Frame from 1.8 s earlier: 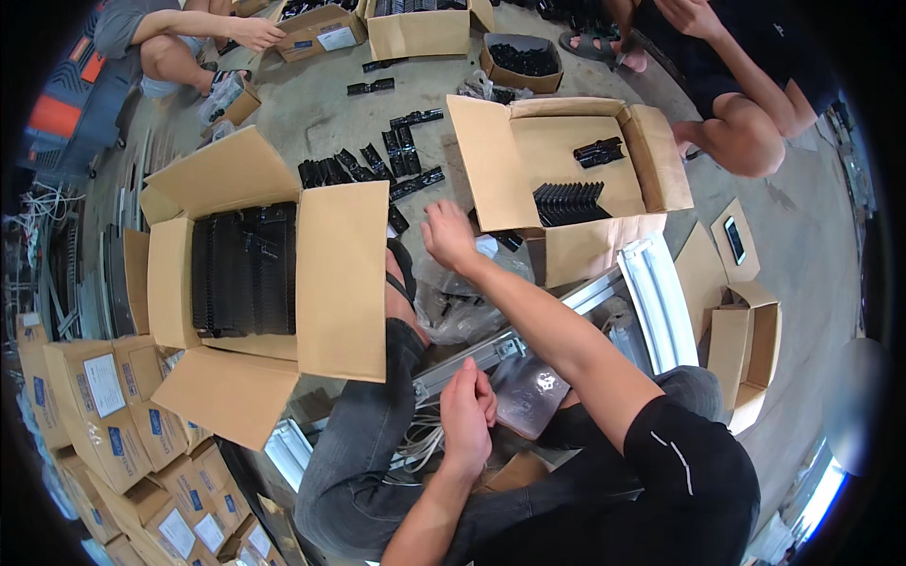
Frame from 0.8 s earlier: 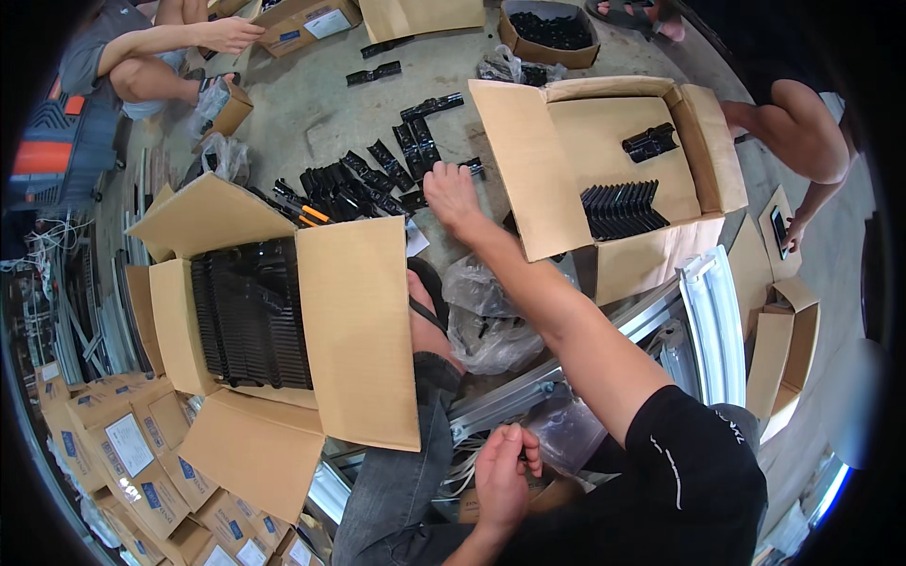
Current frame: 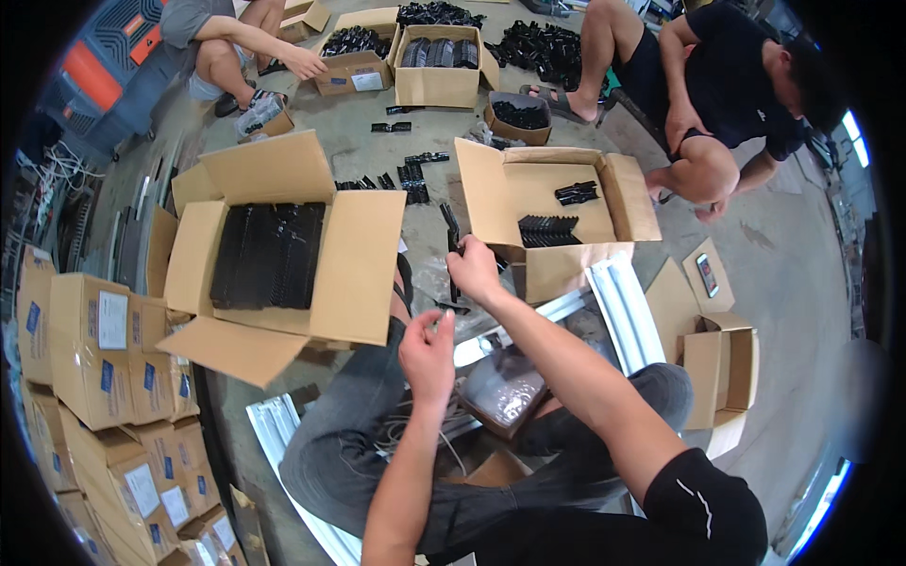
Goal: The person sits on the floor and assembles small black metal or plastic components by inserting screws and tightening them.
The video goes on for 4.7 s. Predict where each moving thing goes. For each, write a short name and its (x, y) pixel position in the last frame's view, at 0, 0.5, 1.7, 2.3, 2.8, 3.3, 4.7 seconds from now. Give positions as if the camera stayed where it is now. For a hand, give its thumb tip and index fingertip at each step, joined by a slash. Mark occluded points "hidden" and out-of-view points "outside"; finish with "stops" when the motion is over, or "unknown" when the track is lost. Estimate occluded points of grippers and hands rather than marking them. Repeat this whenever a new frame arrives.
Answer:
black metal pipe joint clamp: (453, 252) (499, 307) (504, 323) (505, 328) (505, 331) (501, 332) (406, 300)
left hand: (453, 317)/(442, 316) (508, 344)/(509, 341) (512, 350)/(505, 348) (514, 355)/(505, 356) (512, 357)/(509, 353) (510, 355)/(499, 362) (416, 313)/(439, 305)
right hand: (453, 256)/(459, 253) (493, 319)/(493, 316) (491, 312)/(491, 320) (496, 310)/(506, 318) (486, 328)/(512, 323) (493, 322)/(502, 321) (431, 322)/(429, 322)

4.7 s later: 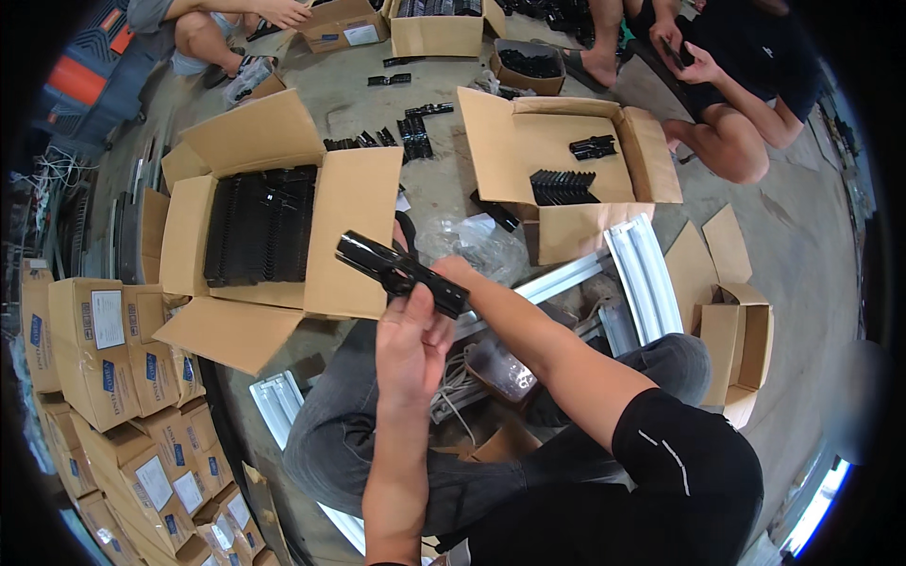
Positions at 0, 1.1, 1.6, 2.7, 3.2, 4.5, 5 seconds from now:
black metal pipe joint clamp: (402, 273) (486, 290) (499, 281) (508, 284) (515, 287) (449, 290) (431, 294)
left hand: (415, 286)/(442, 275) (519, 320)/(513, 303) (529, 318)/(516, 312) (516, 316)/(489, 299) (497, 327)/(511, 315) (468, 300)/(481, 303) (448, 292)/(475, 285)
right hand: (439, 282)/(436, 282) (541, 281)/(544, 277) (525, 291)/(527, 292) (501, 299)/(512, 307) (517, 295)/(520, 305) (519, 258)/(514, 273) (481, 338)/(484, 322)

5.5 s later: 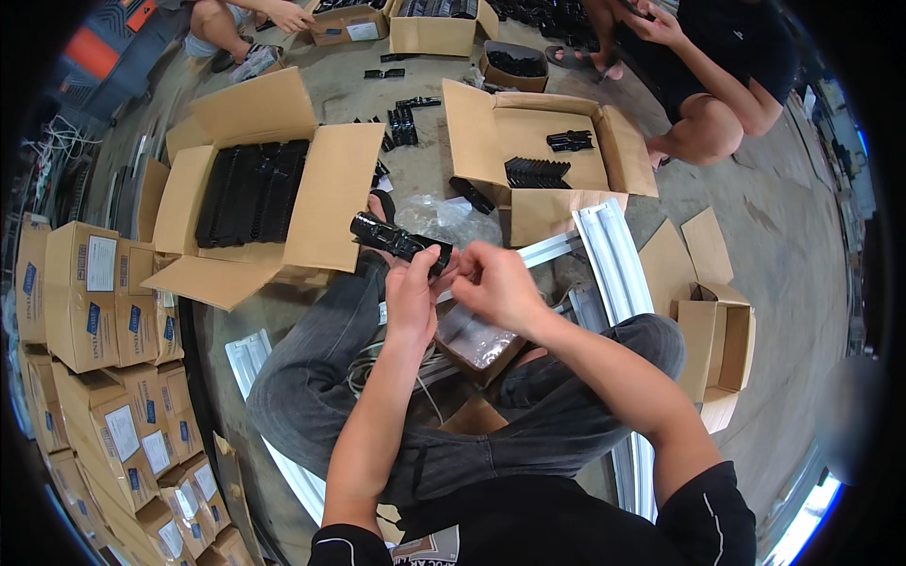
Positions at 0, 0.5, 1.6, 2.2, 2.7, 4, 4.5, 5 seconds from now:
black metal pipe joint clamp: (402, 243) (448, 246) (451, 242) stops
left hand: (431, 248)/(441, 244) (471, 263)/(473, 267) (480, 270)/(461, 278) stops
right hand: (455, 281)/(467, 273) (465, 251)/(465, 245) (480, 267)/(477, 256) (483, 266)/(476, 255) (472, 260)/(480, 253) stops

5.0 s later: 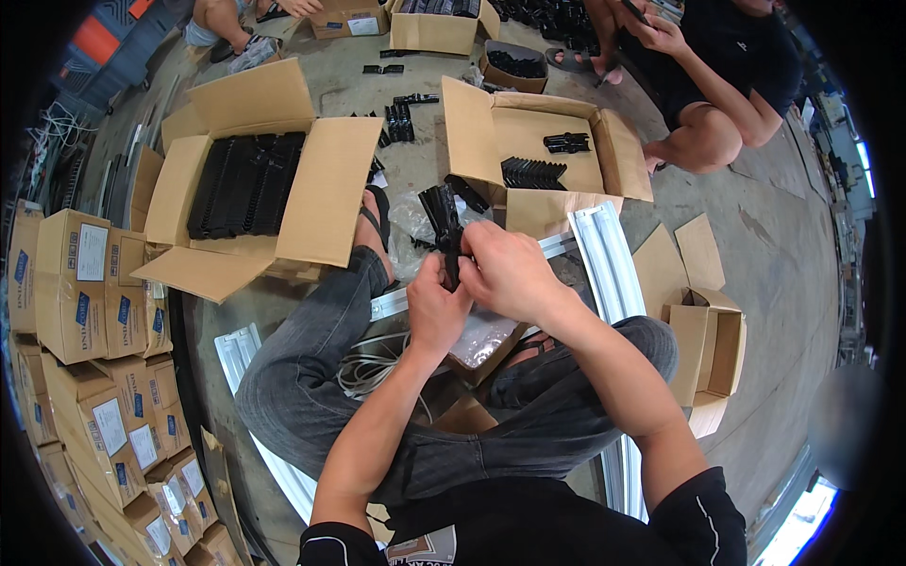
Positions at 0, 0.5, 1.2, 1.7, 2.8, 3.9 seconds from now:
black metal pipe joint clamp: (447, 236) (441, 236) (444, 235) (441, 236) (454, 262) (442, 263)
left hand: (472, 268)/(453, 276) (467, 269)/(451, 276) (468, 268)/(457, 271) (469, 270)/(459, 263) (422, 245)/(442, 262) (430, 242)/(438, 242)
right hand: (460, 262)/(478, 252) (466, 267)/(480, 249) (451, 265)/(477, 251) (449, 274)/(476, 241) (445, 275)/(449, 249) (445, 295)/(440, 235)

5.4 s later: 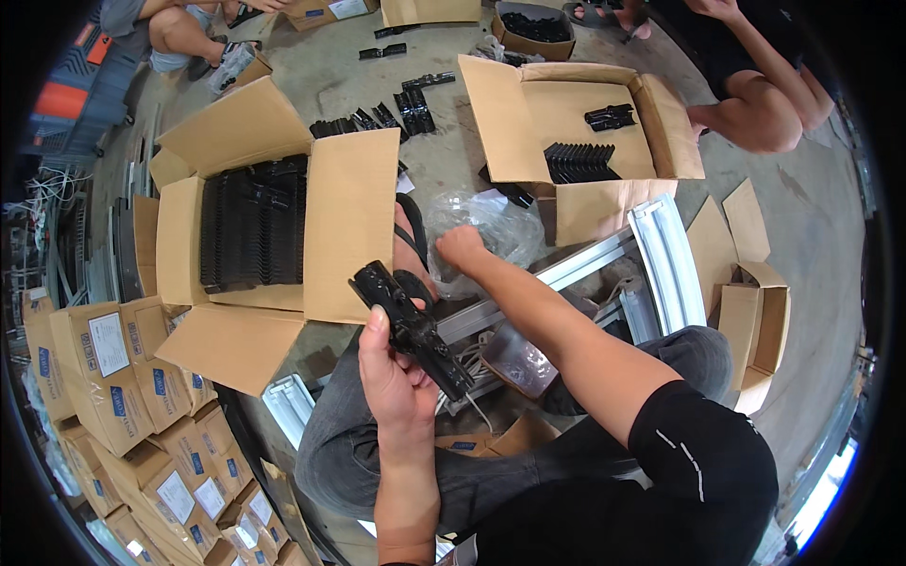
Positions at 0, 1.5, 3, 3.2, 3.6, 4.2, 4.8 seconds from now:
black metal pipe joint clamp: (412, 330) (542, 386) (521, 390) (520, 393) (521, 385) (531, 364) (540, 379)
left hand: (365, 309)/(413, 308) (559, 395)/(561, 380) (492, 371)/(548, 367) (489, 370)/(547, 373) (494, 349)/(544, 370) (513, 326)/(541, 329) (513, 339)/(545, 337)
right hand: (446, 249)/(447, 250) (563, 386)/(556, 377) (547, 316)/(536, 335) (552, 333)/(543, 351) (565, 322)/(546, 338) (549, 313)/(546, 308) (549, 330)/(548, 335)

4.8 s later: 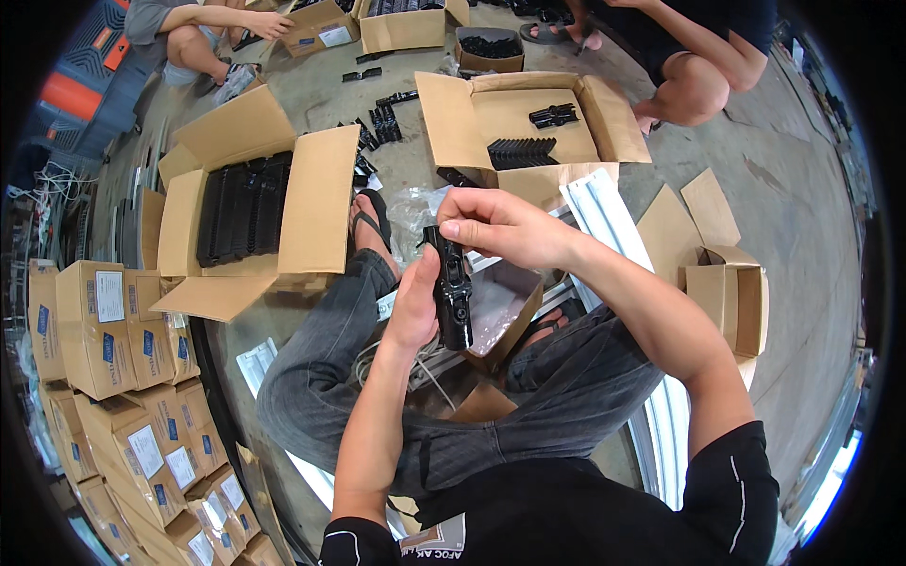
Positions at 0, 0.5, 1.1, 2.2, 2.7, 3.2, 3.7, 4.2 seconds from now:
black metal pipe joint clamp: (450, 287) (445, 291) (454, 291) (442, 278) (400, 278) (420, 276) (416, 267) (433, 271)
small black screw: hidden hidden hidden hidden (419, 265) (436, 253) (453, 240) (440, 249)
left hand: (422, 248)/(461, 262) (402, 265)/(462, 275) (449, 287)/(473, 278) (441, 253)/(459, 267) (382, 247)/(401, 260) (409, 247)/(430, 241) (383, 243)/(422, 235) (394, 243)/(442, 243)
right hand: (441, 228)/(449, 243) (443, 234)/(454, 250) (444, 241)/(458, 253) (457, 219)/(470, 216) (436, 276)/(426, 261) (447, 269)/(445, 252) (456, 245)/(463, 232) (448, 251)/(455, 243)

